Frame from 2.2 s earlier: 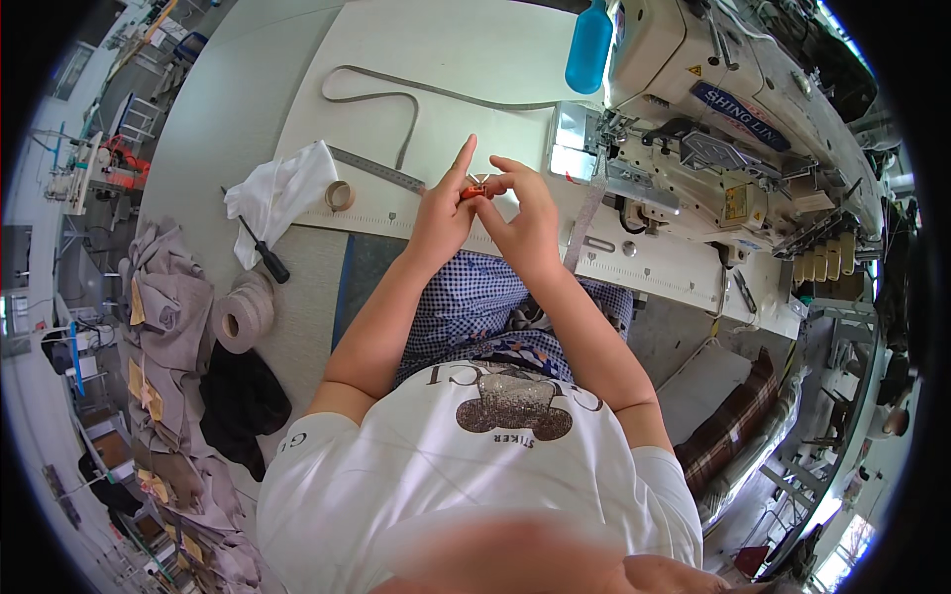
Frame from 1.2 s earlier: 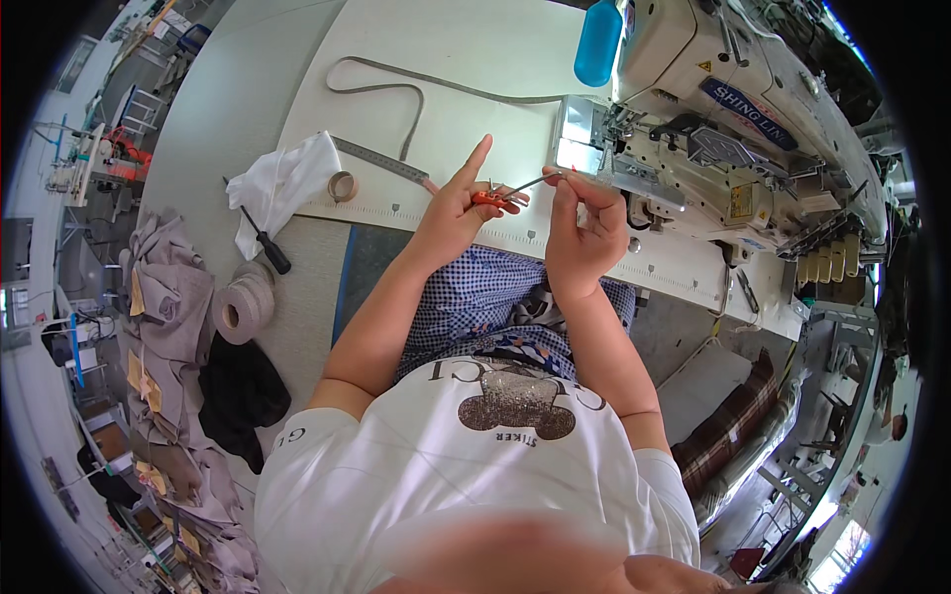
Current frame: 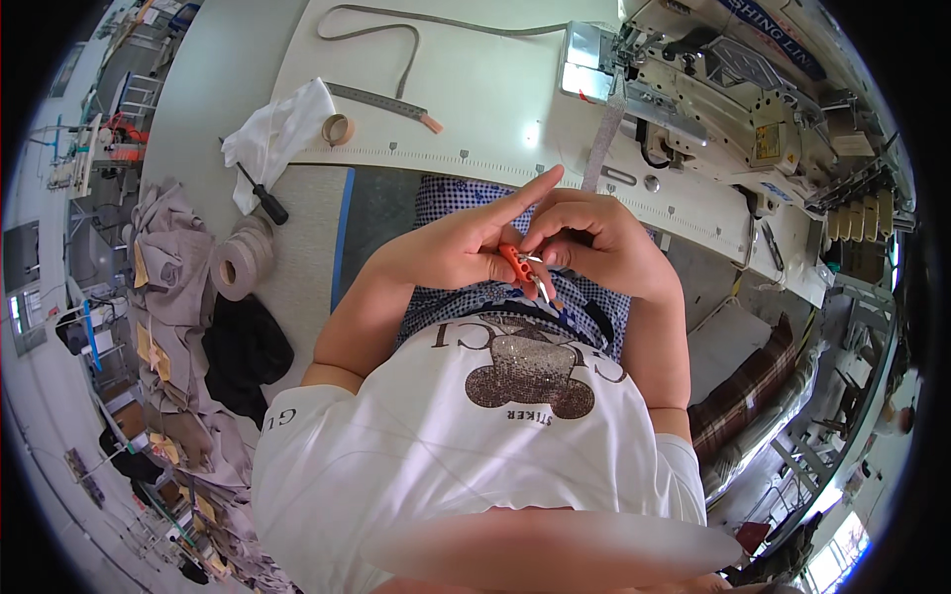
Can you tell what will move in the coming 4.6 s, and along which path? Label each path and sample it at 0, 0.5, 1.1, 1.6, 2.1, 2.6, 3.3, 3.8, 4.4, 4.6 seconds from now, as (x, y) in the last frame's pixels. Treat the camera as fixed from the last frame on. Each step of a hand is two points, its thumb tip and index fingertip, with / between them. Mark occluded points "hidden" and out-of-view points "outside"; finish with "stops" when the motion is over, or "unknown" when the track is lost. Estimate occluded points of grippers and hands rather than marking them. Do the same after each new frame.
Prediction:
orange hex key holder with keys: (516, 263) (521, 257) (526, 249) (527, 250) (526, 249) (524, 248) (526, 252) (525, 250) stops
long silver hex key: hidden hidden (548, 235) (549, 240) (555, 245) (570, 251) (565, 234) (571, 235) (562, 239) (562, 236)
left hand: (516, 276)/(556, 169) (520, 278)/(564, 176) (533, 270)/(564, 167) (529, 270)/(566, 172) (527, 264)/(573, 176) (526, 269)/(573, 180) (529, 276)/(577, 182) (530, 270)/(571, 176) (531, 268)/(568, 170) (532, 265)/(566, 169)
right hand: (546, 255)/(530, 244) (545, 262)/(546, 250) (566, 231)/(567, 223) (559, 247)/(560, 233) (577, 258)/(566, 223) (598, 270)/(589, 242) (590, 232)/(588, 221) (597, 238)/(600, 227) (584, 250)/(587, 238) (583, 249)/(587, 239)

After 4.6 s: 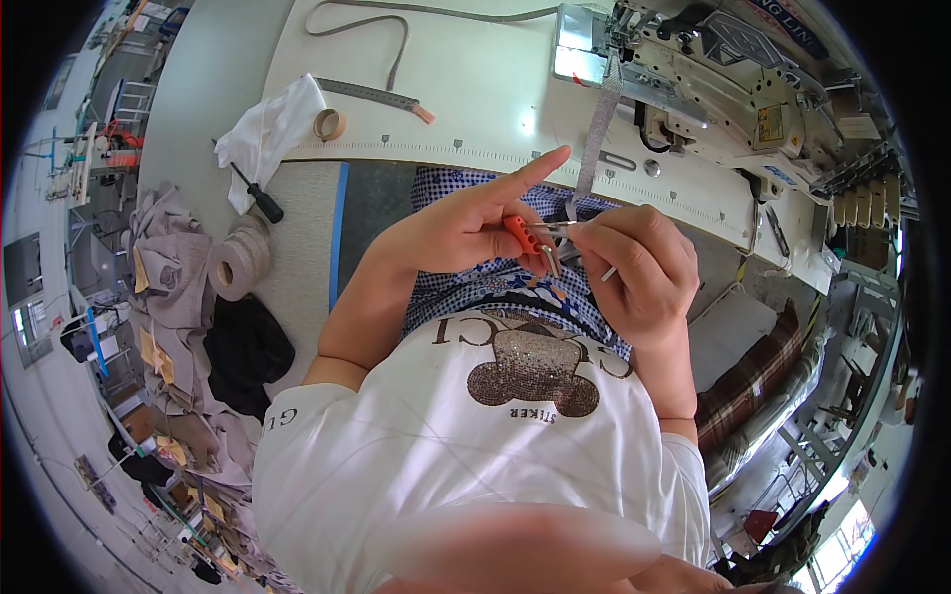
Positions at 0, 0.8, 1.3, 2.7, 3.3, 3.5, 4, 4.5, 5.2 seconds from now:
orange hex key holder with keys: (520, 233) (524, 217) (526, 218) (530, 216) (533, 218) (528, 204) (540, 205) (487, 133) (481, 128)
long silver hex key: (559, 224) (652, 231) (607, 234) (592, 232) (571, 224) (590, 206) (628, 170) (667, 122) (668, 99)
left hand: (529, 255)/(562, 155) (537, 239)/(557, 141) (532, 234)/(559, 140) (541, 237)/(566, 141) (540, 237)/(565, 144) (538, 223)/(551, 131) (545, 216)/(561, 138) (495, 136)/(505, 106) (490, 129)/(500, 104)
right hand: (581, 237)/(584, 227) (695, 234)/(635, 201) (619, 245)/(612, 210) (604, 225)/(635, 230) (556, 231)/(584, 210) (541, 244)/(566, 197) (668, 173)/(668, 175) (705, 129)/(694, 114) (702, 110)/(700, 93)

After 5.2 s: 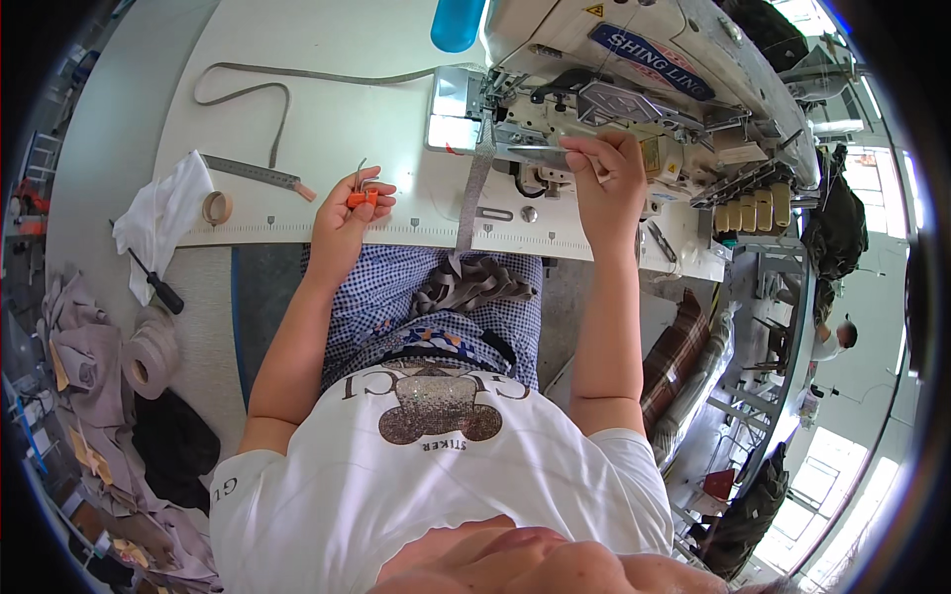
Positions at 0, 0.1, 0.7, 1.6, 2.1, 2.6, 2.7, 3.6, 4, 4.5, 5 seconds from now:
orange hex key holder with keys: (361, 198) (361, 197) (364, 197) (363, 198) (441, 272) (503, 292) (517, 294) (579, 311) (591, 321) (593, 323) (598, 327)
long silver hex key: (542, 148) (548, 153) (540, 129) (515, 161) (498, 259) (560, 283) (575, 287) (610, 326) (660, 320) (669, 337) (660, 331)
left hand: (370, 199)/(378, 170) (370, 199)/(379, 170) (372, 199)/(381, 171) (371, 199)/(380, 171) (453, 279)/(464, 229) (514, 301)/(530, 249) (525, 302)/(543, 251) (583, 325)/(604, 272) (595, 332)/(611, 280) (600, 334)/(614, 283) (606, 338)/(617, 285)
right hand: (577, 153)/(575, 138) (582, 148)/(578, 135) (567, 149)/(556, 134) (528, 169)/(524, 153) (515, 239)/(510, 235) (571, 269)/(571, 262) (585, 272)/(586, 267) (602, 323)/(627, 320) (663, 317)/(686, 320) (674, 326)/(695, 334) (654, 331)/(676, 330)

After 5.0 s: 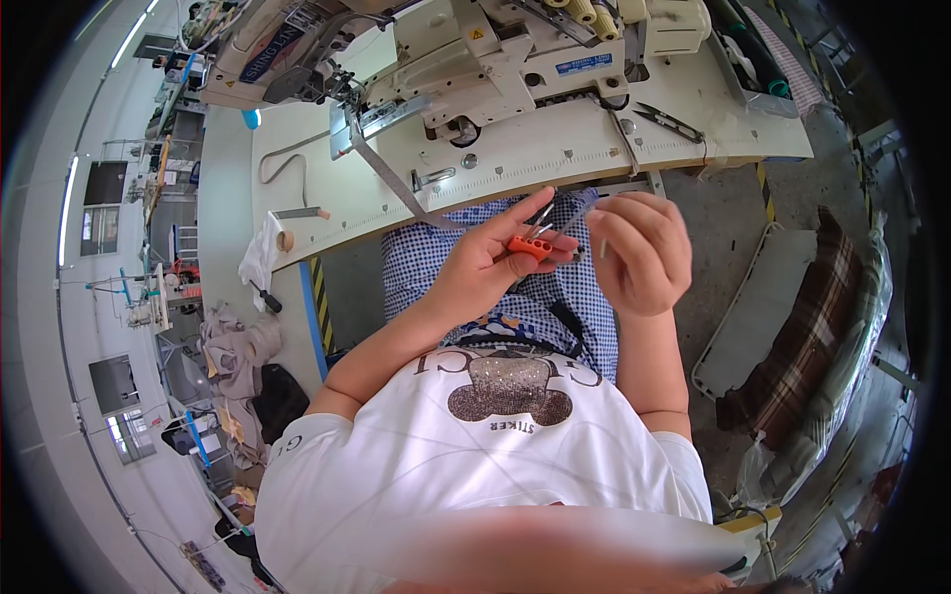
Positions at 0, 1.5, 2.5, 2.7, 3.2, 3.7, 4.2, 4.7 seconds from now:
orange hex key holder with keys: (530, 247) (514, 234) (502, 230) (501, 230) (501, 233) (505, 235) (504, 230) (497, 231)
long silver hex key: (582, 223) (540, 225) (516, 230) (513, 232) hidden hidden hidden hidden
silver hex key: hidden hidden hidden hidden (514, 218) (517, 221) (557, 211) (511, 218)
left hand: (543, 258)/(550, 190) (532, 246)/(521, 174) (516, 244)/(514, 175) (513, 246)/(512, 175) (515, 244)/(506, 168) (520, 245)/(508, 171) (518, 238)/(513, 171) (512, 242)/(505, 170)
right hand: (592, 228)/(595, 210) (551, 224)/(572, 226) (511, 245)/(522, 221) (511, 252)/(521, 228) (530, 246)/(524, 221) (527, 225)/(523, 220) (592, 192)/(582, 193) (534, 219)/(530, 210)

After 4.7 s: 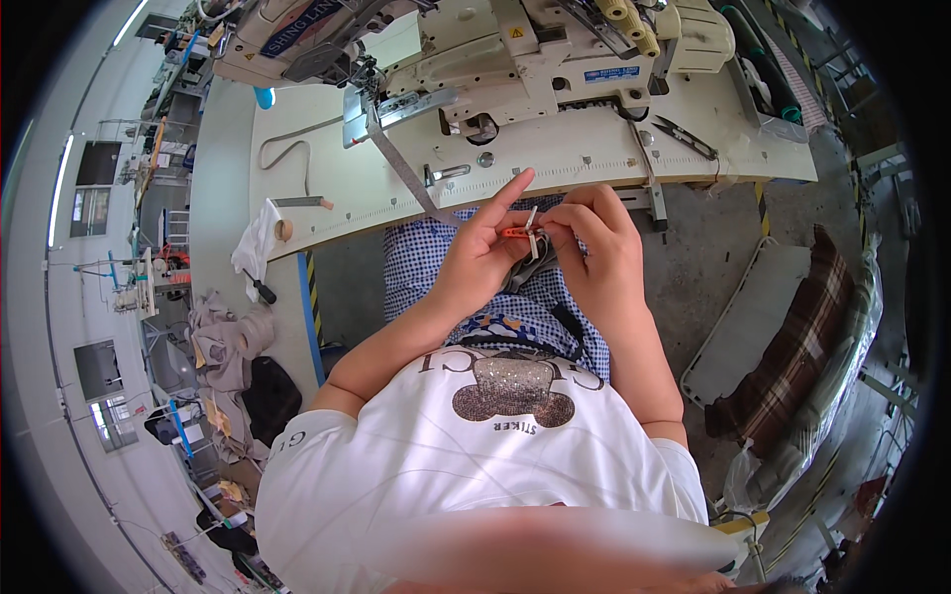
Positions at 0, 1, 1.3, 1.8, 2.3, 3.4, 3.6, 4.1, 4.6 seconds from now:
orange hex key holder with keys: (516, 233) (516, 228) (515, 233) (518, 237) (518, 235) (516, 227) (525, 226) (539, 213) (566, 163)
silver hex key: (535, 221) (522, 207) (532, 222) (576, 235) (554, 237) hidden hidden hidden hidden
left hand: (529, 245)/(527, 172) (525, 231)/(513, 166) (529, 242)/(521, 172) (528, 246)/(522, 169) (533, 245)/(520, 169) (532, 227)/(512, 159) (530, 229)/(519, 161) (549, 223)/(549, 151) (578, 167)/(582, 139)
right hand: (557, 224)/(556, 215) (542, 225)/(552, 225) (562, 218)/(567, 203) (589, 231)/(594, 222) (571, 241)/(570, 223) (553, 251)/(554, 237) (557, 239)/(556, 218) (540, 244)/(560, 184) (705, 148)/(713, 127)

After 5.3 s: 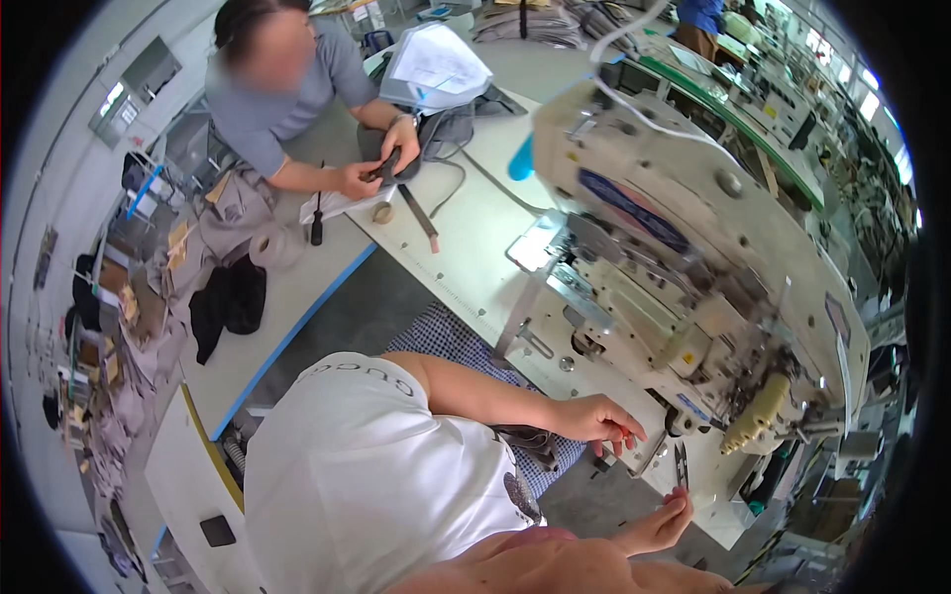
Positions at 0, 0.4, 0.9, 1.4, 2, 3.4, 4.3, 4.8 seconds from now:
orange hex key holder with keys: (618, 435) (538, 419) (455, 331) (452, 317) stops
left hand: (618, 439)/(644, 437) (535, 430)/(551, 438) (451, 338)/(464, 339) (451, 324)/(462, 323) stops
right hand: (683, 501)/(680, 492) (606, 459)/(600, 454) (490, 291)/(484, 296) (520, 286)/(514, 288) (514, 285)/(509, 288) (509, 284)/(505, 288) stops

